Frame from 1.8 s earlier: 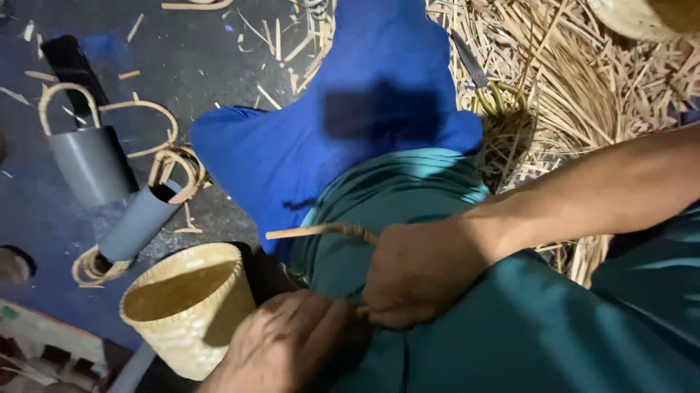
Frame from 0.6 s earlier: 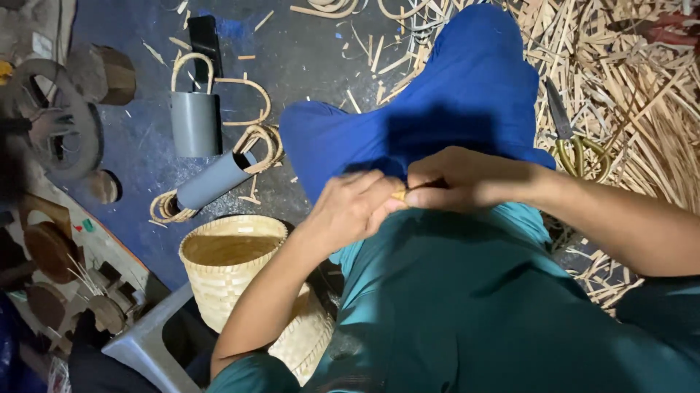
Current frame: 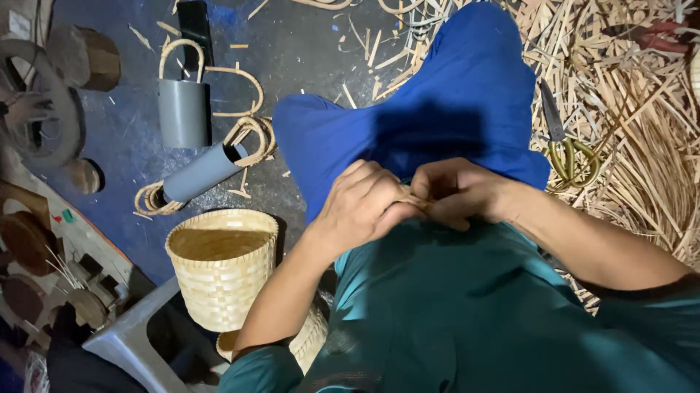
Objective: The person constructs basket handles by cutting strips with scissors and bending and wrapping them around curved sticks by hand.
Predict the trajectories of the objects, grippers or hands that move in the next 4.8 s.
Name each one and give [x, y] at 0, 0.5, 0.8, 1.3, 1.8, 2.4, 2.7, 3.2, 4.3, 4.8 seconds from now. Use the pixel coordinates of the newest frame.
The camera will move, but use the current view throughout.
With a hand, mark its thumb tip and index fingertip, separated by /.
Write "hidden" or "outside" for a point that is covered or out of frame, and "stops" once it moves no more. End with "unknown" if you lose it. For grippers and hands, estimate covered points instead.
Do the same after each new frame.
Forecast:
wrapped U-shaped rattan handle: [413, 199] [415, 120] [368, 105] [338, 107] [347, 118] [337, 161] [342, 160] [318, 166] [324, 49] [363, 40]
scissors with yellow handles: [562, 142] [562, 142] [562, 142] [562, 142] [562, 142] hidden hidden hidden [578, 154] [433, 107]
left hand: [415, 208]/[403, 194] [398, 155]/[366, 132] [387, 132]/[365, 108] [369, 125]/[341, 107] [316, 120]/[315, 111] [301, 163]/[315, 161] [313, 155]/[294, 138] [292, 170]/[296, 173] [300, 108]/[287, 93] [341, 104]/[325, 85]
right hand: [435, 216]/[433, 205] [429, 155]/[422, 146] [391, 121]/[372, 111] [373, 107]/[351, 100] [343, 142]/[330, 131] [321, 195]/[323, 184] [323, 198]/[325, 197] [308, 197]/[305, 195] [561, 163]/[582, 169] [442, 141]/[453, 100]

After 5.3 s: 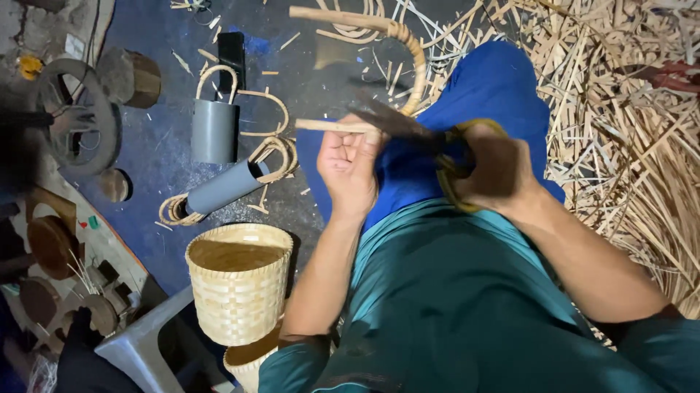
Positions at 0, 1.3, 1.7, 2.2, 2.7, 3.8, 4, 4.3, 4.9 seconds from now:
wrapped U-shaped rattan handle: [413, 68] [394, 165] [420, 197] [393, 187] [369, 189] [313, 162] [320, 160] [326, 156] [321, 158]
left hand: [373, 133]/[363, 118] [378, 179]/[368, 168] [296, 223]/[311, 147] [338, 168]/[338, 139] [326, 196]/[305, 185] [360, 198]/[324, 195] [361, 199]/[325, 196] [365, 199]/[329, 194] [366, 196]/[328, 192]
right hand: [441, 166]/[455, 134] [374, 202]/[363, 124] [408, 137]/[379, 215] [388, 214]/[364, 148] [358, 211]/[332, 160] [310, 181]/[288, 154] [316, 177]/[294, 150] stops

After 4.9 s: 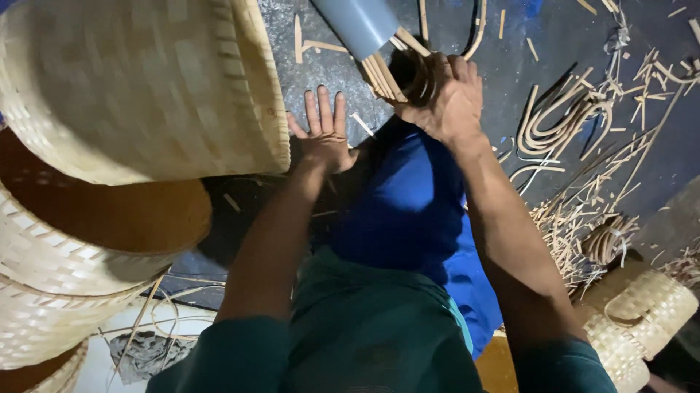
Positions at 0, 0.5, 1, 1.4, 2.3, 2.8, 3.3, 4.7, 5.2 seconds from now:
wrapped U-shaped rattan handle: [410, 93] [400, 86] [392, 85] [425, 58] stops
long thin bamboo strip: hidden hidden hidden hidden [492, 231] [492, 231] [503, 232] [493, 166] [413, 150]
left hand: [362, 153]/[335, 94] [357, 155]/[332, 98] [359, 158]/[332, 105] [354, 142]/[328, 83] [379, 111]/[368, 102] [468, 188]/[473, 150] [485, 194]/[489, 166] outside unknown
right hand: [399, 106]/[432, 54] [386, 103]/[421, 51] [379, 106]/[420, 41] [387, 102]/[448, 32] [472, 289]/[479, 295] [477, 287]/[475, 287] [518, 275]/[519, 276] unknown

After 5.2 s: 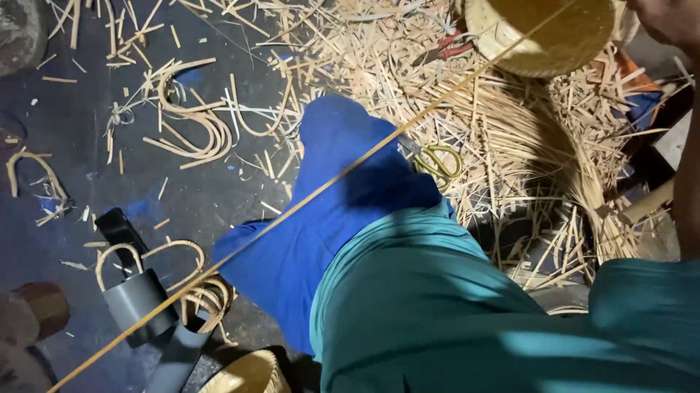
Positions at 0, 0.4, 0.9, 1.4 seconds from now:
long thin bamboo strip: [345, 172] [347, 176] [311, 165] hidden

